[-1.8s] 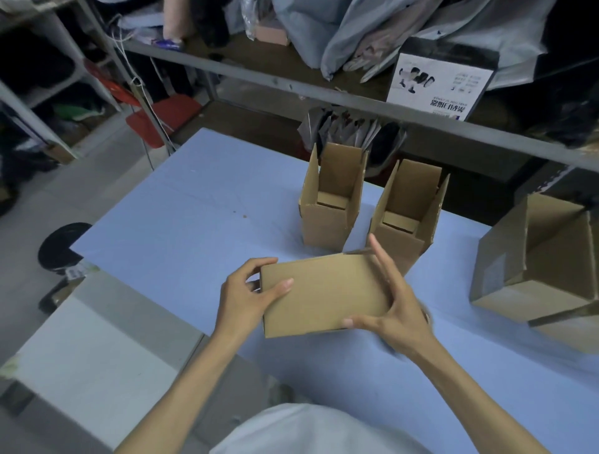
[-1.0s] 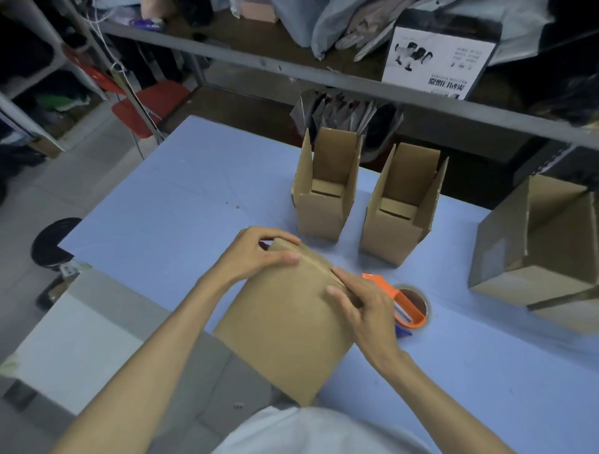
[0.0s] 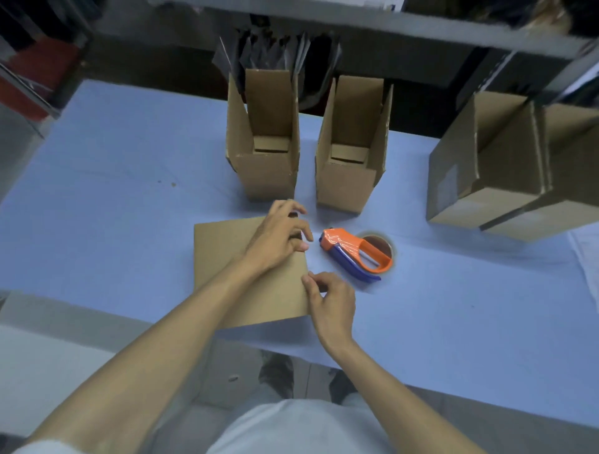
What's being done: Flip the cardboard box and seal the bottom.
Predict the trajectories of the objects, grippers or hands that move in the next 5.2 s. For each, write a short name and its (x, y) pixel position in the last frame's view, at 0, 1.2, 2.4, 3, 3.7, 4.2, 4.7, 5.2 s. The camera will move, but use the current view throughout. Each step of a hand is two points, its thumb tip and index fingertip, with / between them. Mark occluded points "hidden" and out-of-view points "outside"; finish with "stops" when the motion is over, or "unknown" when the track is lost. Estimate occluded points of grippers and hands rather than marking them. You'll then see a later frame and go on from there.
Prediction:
brown cardboard box: (251, 271) (242, 258) stops
orange and blue tape dispenser: (358, 254) (384, 258) (330, 255) (361, 266) (355, 259) (347, 260) (346, 260) (366, 263)
left hand: (305, 246)/(310, 234) (326, 251)/(331, 243) (290, 237)/(289, 239) (273, 245)/(269, 248) (281, 240)/(273, 243) (284, 239)/(254, 229) (279, 243)/(261, 234) (296, 255)/(279, 224)
right hand: (307, 276)/(305, 282) (381, 277)/(393, 276) (325, 280)/(333, 243) (354, 287)/(365, 255) (348, 275)/(355, 245) (340, 276)/(350, 251) (338, 274)/(354, 256) (352, 283)/(364, 251)

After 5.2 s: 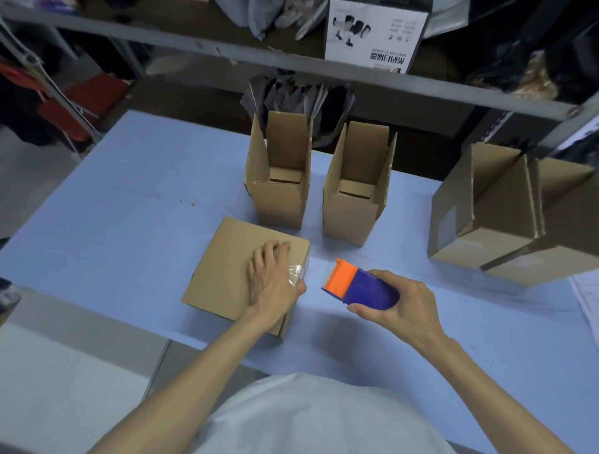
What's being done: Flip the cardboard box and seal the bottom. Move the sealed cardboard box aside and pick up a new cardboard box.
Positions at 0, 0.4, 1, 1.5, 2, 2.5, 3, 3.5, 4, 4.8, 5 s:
brown cardboard box: (247, 276) (247, 277) (247, 277) (247, 277) (247, 277) (247, 277) (247, 277) (247, 276) (249, 278) (258, 270) (270, 258)
orange and blue tape dispenser: (361, 286) (357, 293) (351, 286) (331, 293) (357, 301) (344, 303) (339, 304) (338, 303) (348, 291) (382, 286) (382, 286)
left hand: (299, 278)/(285, 247) (314, 262)/(323, 272) (301, 257)/(316, 271) (291, 278)/(298, 283) (280, 277)/(279, 281) (278, 281)/(277, 282) (277, 284)/(274, 283) (282, 293)/(286, 271) (290, 301)/(294, 296) (301, 241)/(286, 223) (267, 220)/(242, 207)
right hand: (349, 308)/(363, 278) (344, 314)/(356, 278) (339, 312)/(351, 269) (324, 319)/(333, 275) (354, 324)/(359, 293) (339, 323)/(347, 294) (336, 323)/(346, 299) (332, 322)/(343, 299) (339, 304)/(356, 287) (314, 305)/(324, 300) (311, 255)/(325, 249)

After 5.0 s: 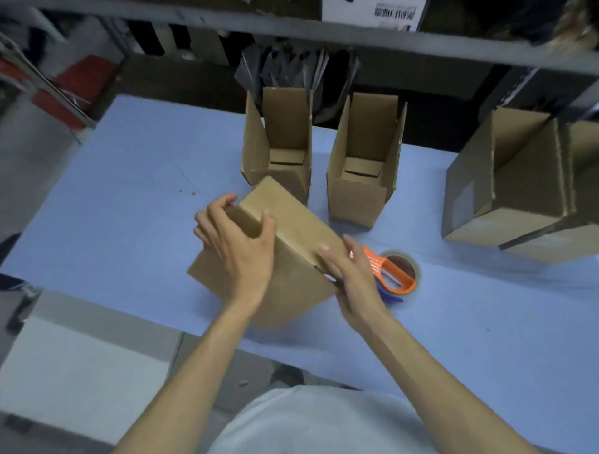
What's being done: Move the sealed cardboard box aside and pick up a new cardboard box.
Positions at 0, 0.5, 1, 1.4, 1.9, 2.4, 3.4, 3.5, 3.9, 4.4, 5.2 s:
brown cardboard box: (271, 255) (292, 270) (293, 267) (290, 265) (294, 260) (294, 260) (533, 283) (535, 267) (493, 183) (449, 160) (457, 167)
left hand: (266, 213)/(238, 201) (286, 256)/(242, 239) (270, 234)/(240, 230) (291, 234)/(286, 231) (292, 261)/(286, 221) (285, 239)/(282, 224) (515, 303)/(498, 179) (467, 274)/(485, 174) (443, 180)/(454, 128) (427, 139)/(429, 112) (380, 190)/(378, 169)
right hand: (315, 247)/(331, 238) (304, 256)/(333, 210) (311, 221)/(335, 199) (292, 234)/(294, 228) (300, 240)/(306, 219) (310, 272)/(305, 222) (570, 286)/(582, 282) (577, 279)/(587, 275) (530, 201)/(548, 170) (484, 162)/(496, 125) (458, 154)/(463, 148)

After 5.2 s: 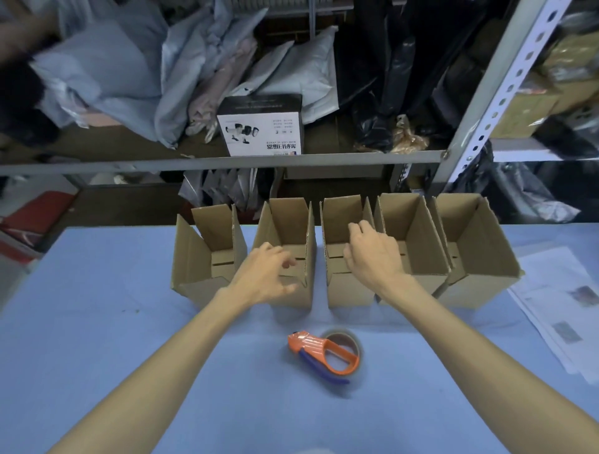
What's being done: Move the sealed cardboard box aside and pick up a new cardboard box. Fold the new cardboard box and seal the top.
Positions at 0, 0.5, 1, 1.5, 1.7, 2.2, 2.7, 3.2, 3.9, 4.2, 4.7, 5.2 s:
brown cardboard box: (284, 251) (285, 289) (285, 355) (207, 412) (196, 397) (190, 389) (189, 382) (182, 380) stops
orange and blue tape dispenser: (325, 356) (325, 356) (325, 356) (325, 356) (325, 356) (325, 356) (317, 357) (307, 356) (284, 379) (281, 388) (279, 386) (265, 385)
left hand: (297, 281)/(294, 261) (279, 268)/(286, 253) (271, 311)/(263, 292) (222, 359)/(228, 340) (231, 345)/(230, 331) (239, 345)/(235, 320) (238, 371)/(227, 341) (248, 365)/(245, 330) (249, 365)/(258, 354) (243, 373)/(246, 372) (244, 370)/(244, 376) (227, 364)/(224, 373)
right hand: (348, 241)/(352, 234) (286, 282)/(295, 249) (319, 257)/(317, 275) (243, 346)/(247, 323) (225, 364)/(228, 347) (244, 386)/(240, 384) (298, 374)/(304, 353) (307, 364)/(309, 363) (295, 400)/(300, 385) (291, 411)/(289, 377) (287, 416)/(294, 378) (271, 412)/(285, 378)

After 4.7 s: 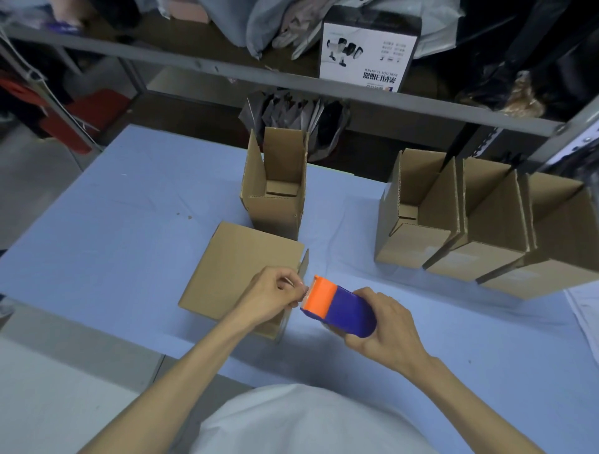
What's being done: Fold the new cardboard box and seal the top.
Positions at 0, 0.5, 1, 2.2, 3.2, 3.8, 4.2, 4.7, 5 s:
orange and blue tape dispenser: (339, 307) (329, 302) (349, 311) (329, 293) (350, 291) (343, 284) (342, 292) (351, 294) (346, 290)
left hand: (303, 287)/(302, 292) (282, 279)/(281, 285) (260, 286)/(256, 291) (266, 290)/(259, 267) (318, 271)/(323, 282) (305, 266)/(311, 272) (289, 259)/(290, 264) (264, 259)/(263, 265) (268, 261)/(262, 266)
right hand: (337, 336)/(351, 306) (325, 328)/(343, 304) (348, 335)/(350, 291) (328, 309)/(334, 288) (340, 320)/(349, 266) (333, 312)/(341, 257) (334, 319)/(339, 266) (346, 314)/(351, 271) (341, 309)/(345, 269)

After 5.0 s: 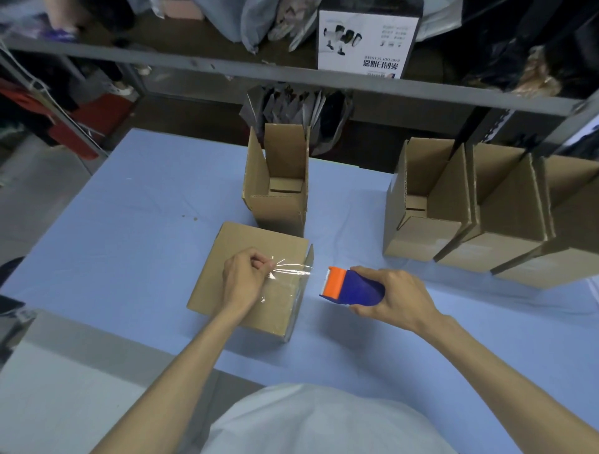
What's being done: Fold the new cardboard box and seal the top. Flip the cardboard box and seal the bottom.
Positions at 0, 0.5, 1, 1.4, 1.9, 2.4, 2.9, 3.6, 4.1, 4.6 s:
brown cardboard box: (252, 280) (251, 280) (252, 279) (252, 279) (254, 277) (294, 259) (262, 287) (272, 298) (271, 308) (272, 304)
orange and blue tape dispenser: (353, 287) (351, 286) (322, 282) (351, 269) (367, 282) (380, 294) stops
left hand: (273, 261)/(268, 266) (277, 264)/(258, 245) (297, 280)/(296, 270) (300, 280)/(305, 277) (309, 257)/(302, 233) (265, 221)/(256, 215) (268, 290)/(234, 271) (256, 274)/(240, 274) (247, 267)/(212, 242) (271, 309)/(264, 264)
right hand: (349, 307)/(351, 266) (349, 303)/(348, 264) (332, 297)/(334, 282) (352, 285)/(353, 249) (367, 306)/(358, 265) (351, 277)/(347, 259) (261, 293)/(318, 250) (286, 276)/(332, 236) (287, 280)/(285, 253) (291, 301)/(282, 262)

